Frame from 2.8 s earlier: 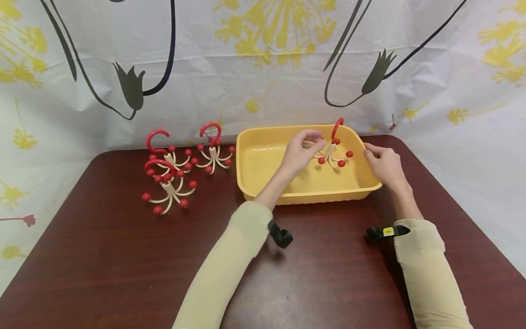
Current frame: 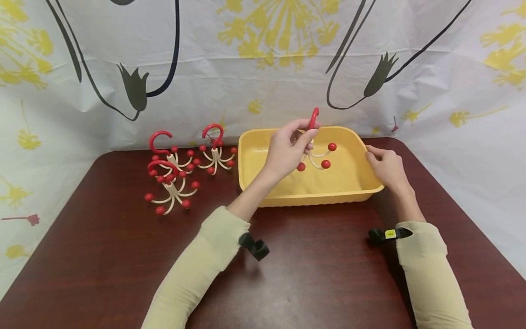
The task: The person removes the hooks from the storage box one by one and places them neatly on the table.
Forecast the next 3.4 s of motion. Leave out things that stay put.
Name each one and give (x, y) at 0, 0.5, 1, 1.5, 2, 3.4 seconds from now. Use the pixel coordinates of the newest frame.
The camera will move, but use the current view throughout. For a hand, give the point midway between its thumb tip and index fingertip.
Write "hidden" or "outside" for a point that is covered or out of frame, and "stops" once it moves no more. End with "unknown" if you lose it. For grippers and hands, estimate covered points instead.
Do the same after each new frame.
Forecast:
cream multi-prong hook with red hanger and red ball tips: (310, 146) (281, 146) (256, 147) (232, 153) (216, 164) (215, 184)
left hand: (325, 129) (293, 129) (263, 128) (238, 134) (222, 146) (220, 173)

